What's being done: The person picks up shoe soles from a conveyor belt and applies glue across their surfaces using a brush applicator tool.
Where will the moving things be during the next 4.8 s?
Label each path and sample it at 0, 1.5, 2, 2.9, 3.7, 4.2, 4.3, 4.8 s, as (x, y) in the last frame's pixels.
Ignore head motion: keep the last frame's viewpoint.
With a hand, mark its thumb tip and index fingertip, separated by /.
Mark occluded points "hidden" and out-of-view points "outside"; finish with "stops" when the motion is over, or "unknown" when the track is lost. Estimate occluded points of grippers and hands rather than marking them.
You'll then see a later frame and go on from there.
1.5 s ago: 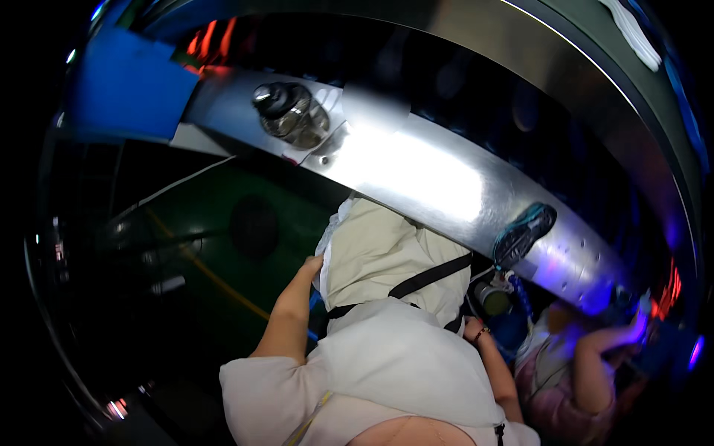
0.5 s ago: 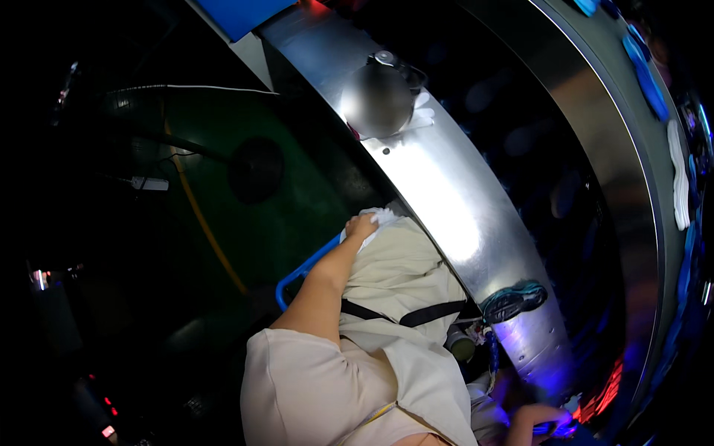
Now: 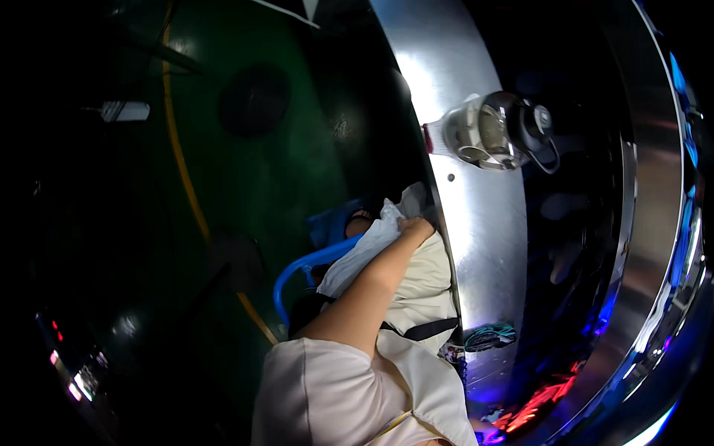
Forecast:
blue shoe sole: (673, 217) (673, 217) (673, 217) (673, 154) (676, 164) (681, 157) (683, 155) (683, 150)
left hand: (430, 226)/(425, 220) (412, 232)/(408, 231) (381, 192)/(374, 187) (668, 294)/(683, 280) (671, 250)/(678, 233) (677, 239)/(688, 211) (679, 238)/(690, 210) (680, 237)/(690, 206)
right hand: (481, 399)/(490, 396) (475, 381)/(480, 377) (414, 367)/(417, 364) (424, 323)/(423, 321) (418, 399)/(416, 393) (352, 404)/(344, 400) (344, 397)/(336, 394) (340, 391)/(332, 388)

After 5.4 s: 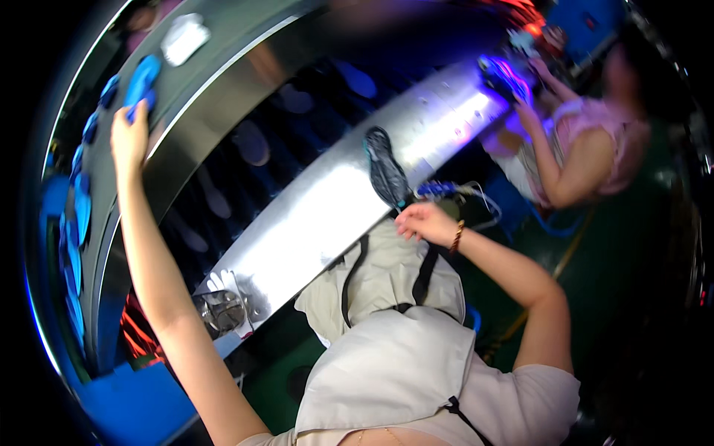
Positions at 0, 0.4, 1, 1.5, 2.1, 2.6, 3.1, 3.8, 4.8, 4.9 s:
blue shoe sole: (142, 86) (160, 84) (226, 24) (211, 114) (300, 269) (299, 239) (326, 236) (292, 230) (312, 224) (303, 230)
black glue brush with tube: (389, 182) (389, 182) (389, 182) (389, 182) (406, 143) (368, 153) (310, 204) (333, 267) (317, 232) (340, 258)
left hand: (141, 101)/(129, 108) (153, 102)/(142, 108) (226, 30)/(217, 37) (189, 193)/(188, 171) (295, 294)/(311, 267) (260, 272)/(294, 233) (259, 268)/(306, 225) (240, 267)/(269, 225) (239, 268)/(281, 218) (232, 274)/(276, 220)
right hand: (400, 220)/(397, 224) (423, 202)/(394, 221) (425, 189)/(415, 190) (398, 142)/(396, 137) (398, 139)/(396, 137) (378, 154)/(367, 144) (311, 205)/(301, 198) (320, 276)/(311, 268) (319, 249)/(303, 239) (333, 277)/(316, 270)

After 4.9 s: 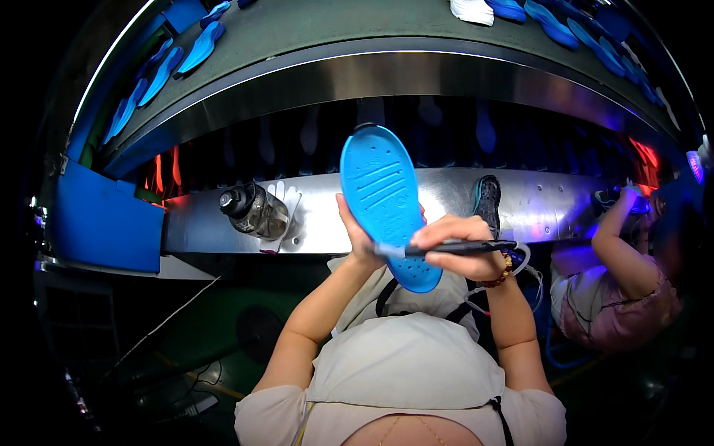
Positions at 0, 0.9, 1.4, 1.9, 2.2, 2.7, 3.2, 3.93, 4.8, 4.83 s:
blue shoe sole: (388, 207) (352, 179) (415, 163) (431, 232) (416, 239) (399, 225) (383, 208) (367, 205) (375, 154) (375, 153)
black glue brush with tube: (444, 249) (453, 257) (447, 266) (461, 270) (467, 270) (473, 244) (443, 221) (436, 280) (441, 248) (438, 253)
left hand: (335, 194)/(404, 184) (286, 183)/(362, 152) (362, 196)/(398, 182) (403, 211)/(424, 221) (394, 219)/(414, 225) (340, 203)/(371, 210) (339, 179)/(400, 174) (315, 186)/(389, 171) (340, 181)/(382, 164) (339, 180)/(381, 163)
right hand: (430, 259)/(423, 244) (442, 269)/(436, 254) (446, 276)/(435, 260) (450, 280)/(438, 268) (457, 281)/(447, 271) (470, 259)/(463, 241) (432, 225)/(428, 212) (420, 279)/(415, 266) (428, 261)/(425, 245) (427, 265)/(422, 249)

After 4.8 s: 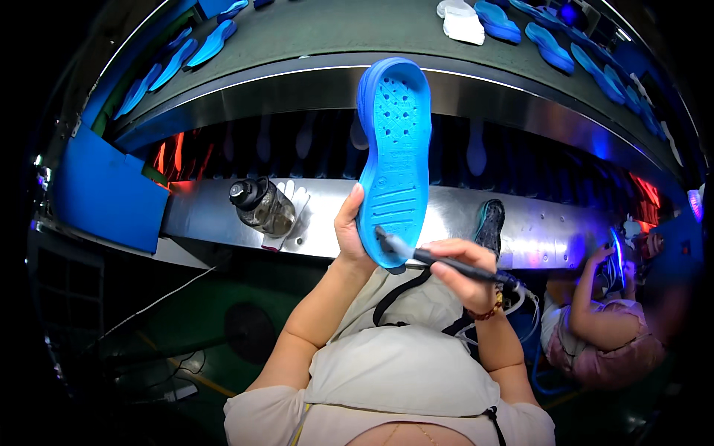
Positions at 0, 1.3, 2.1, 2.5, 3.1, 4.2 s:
blue shoe sole: (394, 163) (434, 240) (406, 199) (247, 28) stops
white shoe sole: (461, 22) (461, 22) (461, 22) (461, 22) outside (456, 50)
black glue brush with tube: (442, 262) (482, 273) (478, 249) (496, 230) (498, 233) (515, 229)
left hand: (356, 184)/(397, 173) (418, 220)/(435, 222) (357, 197)/(389, 189) (254, 61)/(283, 39) (452, 51)/(413, 4) (391, 103)/(392, 89)
right hand: (430, 273)/(428, 257) (475, 281)/(465, 272) (483, 248)/(474, 238) (509, 231)/(503, 222) (502, 231)/(496, 223) (520, 227)/(516, 218)

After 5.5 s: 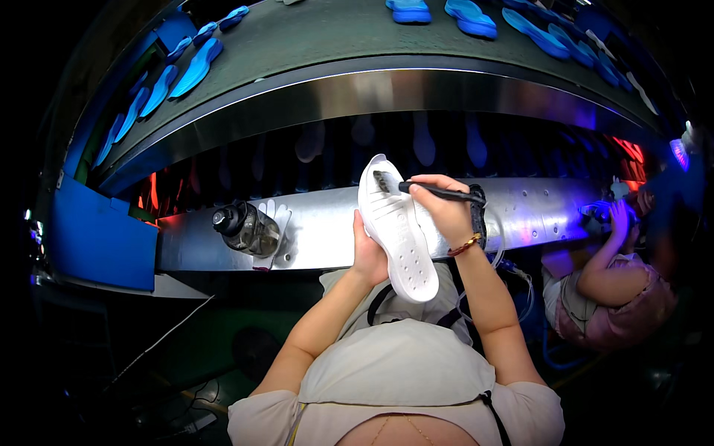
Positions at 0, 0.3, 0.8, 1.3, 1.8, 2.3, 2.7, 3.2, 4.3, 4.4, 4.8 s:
white shoe sole: (396, 229) (362, 207) (391, 223) (378, 215) (350, 191) (339, 178) (335, 171) (389, 150) (402, 232) (395, 228) (376, 220)
black glue brush with tube: (430, 191) (400, 251) (433, 206) (431, 253) (430, 251) (442, 235) (434, 239) (443, 266) (458, 259) (464, 266) (466, 266)
left hand: (356, 210)/(404, 201) (325, 203)/(366, 186) (337, 203)/(399, 196) (321, 203)/(385, 186) (290, 195)/(365, 165) (273, 184)/(342, 146) (269, 177)/(340, 141) (331, 192)/(387, 182) (373, 214)/(398, 229) (365, 213)/(391, 228) (314, 194)/(357, 198)
right hand: (412, 191)/(410, 182) (388, 247)/(387, 235) (416, 213)/(411, 199) (423, 258)/(414, 240) (420, 262)/(414, 247) (433, 256)/(429, 239) (429, 251)/(422, 234) (436, 271)/(427, 252) (454, 269)/(446, 258) (458, 275)/(449, 265) (460, 276)/(454, 258)

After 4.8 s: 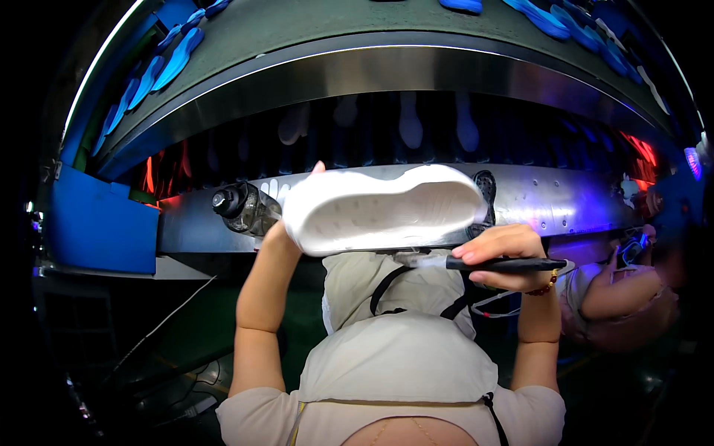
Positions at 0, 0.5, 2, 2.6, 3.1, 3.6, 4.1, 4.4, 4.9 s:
white shoe sole: (384, 210) (404, 221) (351, 175) (350, 162) (371, 129) (385, 117) (444, 190) (431, 228) (418, 227)
black glue brush with tube: (477, 263) (442, 199) (452, 250) (458, 229) (453, 236) (459, 228) (463, 270) (483, 264) (491, 249)
left hand: (317, 176)/(364, 181) (357, 179)/(409, 177) (268, 171)/(342, 121) (272, 134)/(350, 108) (322, 161)/(380, 137) (335, 141)/(381, 128) (404, 159)/(430, 179) (419, 198)/(426, 221) (400, 202)/(413, 224)
right hand: (470, 273)/(465, 254) (426, 202)/(422, 189) (444, 260)/(439, 242) (462, 237)/(454, 221) (441, 254)/(437, 233) (442, 244)/(439, 228) (453, 279)/(439, 266) (474, 274)/(457, 265) (488, 260)/(475, 250)

